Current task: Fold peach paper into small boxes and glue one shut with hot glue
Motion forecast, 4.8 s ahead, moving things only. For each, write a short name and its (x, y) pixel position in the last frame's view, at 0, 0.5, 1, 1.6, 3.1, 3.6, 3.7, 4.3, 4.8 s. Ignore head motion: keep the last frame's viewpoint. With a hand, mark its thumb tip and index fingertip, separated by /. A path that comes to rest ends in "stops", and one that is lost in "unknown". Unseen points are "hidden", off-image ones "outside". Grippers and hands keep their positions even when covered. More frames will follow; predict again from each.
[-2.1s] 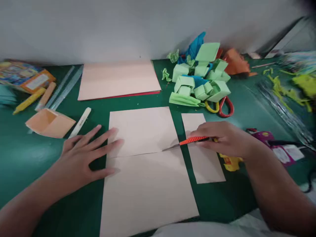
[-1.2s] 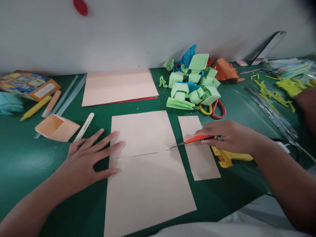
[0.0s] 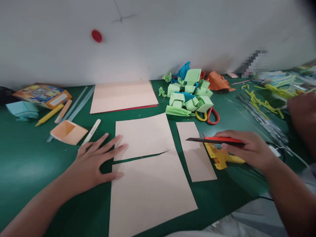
orange craft knife: (220, 140) (224, 134) (221, 128) (218, 131) stops
large peach paper sheet: (149, 181) (147, 184) (147, 187) (153, 204) (147, 184) (141, 184) (141, 185) (132, 168) (115, 166)
rectangular peach paper offcut: (143, 136) (144, 134) (145, 139) (139, 135) (140, 123) (135, 125) (133, 127) (140, 122) (140, 122)
left hand: (121, 170)/(126, 145) (120, 176)/(126, 145) (128, 162)/(132, 145) (150, 189)/(150, 141) (134, 176)/(142, 159) (129, 174)/(133, 149) (126, 180)/(127, 147) (111, 170)/(117, 144) (94, 144)/(83, 126)
right hand: (220, 144)/(213, 138) (227, 140)/(219, 133) (223, 133)/(219, 124) (190, 147)/(178, 134) (169, 139)/(160, 122) (164, 138)/(159, 123) (164, 141)/(159, 126) (165, 140)/(160, 134) (159, 153)/(151, 153)

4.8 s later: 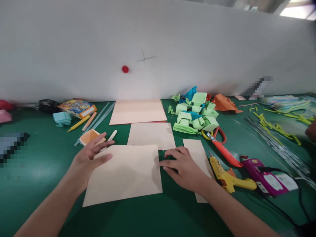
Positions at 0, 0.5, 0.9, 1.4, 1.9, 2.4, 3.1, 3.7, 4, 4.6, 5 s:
large peach paper sheet: (127, 172) (145, 196) (147, 186) (157, 186) (162, 188) (167, 195) (159, 174) (157, 171) (153, 172) (152, 174) (151, 174)
left hand: (114, 150)/(106, 135) (127, 161)/(126, 144) (130, 171)/(124, 154) (137, 184)/(151, 168) (146, 195)/(161, 192) (150, 217)/(166, 209) (136, 187)/(154, 173) (139, 185)/(153, 175) (135, 185)/(147, 172) (130, 179)/(142, 174) (129, 182)/(141, 176)
right hand: (166, 166)/(159, 165) (164, 181)/(153, 172) (164, 174)/(155, 166) (168, 169)/(159, 164) (172, 174)/(161, 164) (169, 189)/(158, 171) (165, 186)/(152, 164) (161, 182)/(151, 161) (161, 183)/(147, 167) (160, 182)/(150, 177) (160, 184)/(150, 177)

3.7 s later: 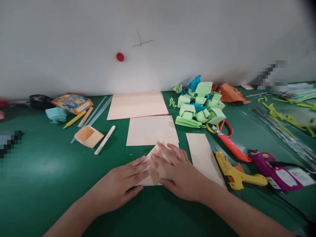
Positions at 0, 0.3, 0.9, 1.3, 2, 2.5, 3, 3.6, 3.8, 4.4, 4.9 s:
large peach paper sheet: (158, 169) (154, 170) (153, 171) (152, 171) (152, 171) (151, 172) (152, 172) (151, 173) (151, 172) (152, 171) (160, 165)
left hand: (139, 184)/(154, 173) (135, 183)/(147, 170) (130, 177)/(143, 171) (129, 180)/(141, 173) (124, 179)/(135, 180) (123, 183)/(135, 181) (119, 188)/(129, 183) (110, 188)/(121, 196) (118, 194)/(130, 192) (122, 198)/(141, 181) (122, 207)/(139, 181)
right hand: (163, 179)/(152, 157) (162, 181)/(147, 164) (161, 180)/(151, 174) (162, 182)/(151, 174) (164, 180)/(151, 175) (164, 180)/(151, 174) (163, 181)/(151, 174) (163, 181)/(151, 174) (163, 181)/(150, 174) (162, 180)/(149, 173) (151, 194)/(131, 172)

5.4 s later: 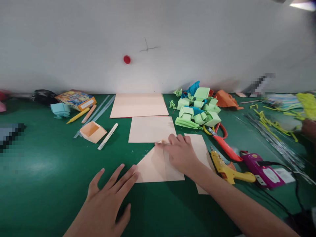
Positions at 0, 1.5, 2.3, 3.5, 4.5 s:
orange craft knife: (224, 145) (221, 143) hidden (175, 148) (168, 162)
large peach paper sheet: (159, 165) (163, 170) (168, 174) (166, 173) (171, 181)
left hand: (124, 197)/(141, 175) (149, 165)/(160, 158) (150, 196)/(161, 175) (148, 200)/(159, 177) (148, 201)/(161, 180)
right hand: (171, 151)/(156, 144) (224, 143)/(224, 138) unknown

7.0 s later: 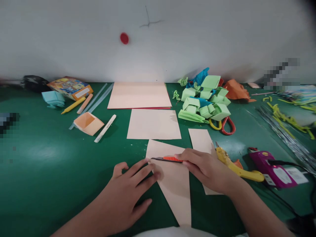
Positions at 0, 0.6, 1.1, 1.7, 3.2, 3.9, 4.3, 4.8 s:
orange craft knife: (171, 159) (173, 160) (175, 163) (177, 162) (184, 162) (188, 162) (191, 164) (191, 164)
left hand: (145, 193)/(161, 176) (144, 192)/(161, 176) (145, 193)/(161, 177) (145, 192)/(163, 173) (149, 190)/(161, 174) (152, 191)/(161, 174) (152, 188)/(160, 175) (151, 188)/(160, 174)
right hand: (184, 162)/(175, 160) (187, 164)/(177, 162) (189, 167)/(179, 164) (192, 167)/(182, 164) (200, 166)/(189, 164) (204, 166)/(193, 164) (206, 167)/(194, 165) (208, 168)/(196, 165)

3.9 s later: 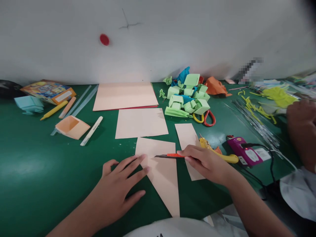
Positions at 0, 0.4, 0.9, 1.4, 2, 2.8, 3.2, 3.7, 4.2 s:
orange craft knife: (174, 155) (176, 156) (177, 156) (180, 156) (181, 156) (183, 157) (185, 157) (190, 158) (192, 159)
left hand: (142, 186)/(150, 169) (143, 184)/(150, 171) (141, 184)/(150, 170) (139, 182)/(149, 168) stops
right hand: (188, 157)/(178, 156) (189, 158)/(180, 157) (191, 158)/(181, 157) (193, 158)/(182, 156) (195, 159)/(185, 158) (199, 160)/(189, 160) (202, 161)/(190, 159) (205, 162)/(192, 160) (208, 163)/(195, 161)

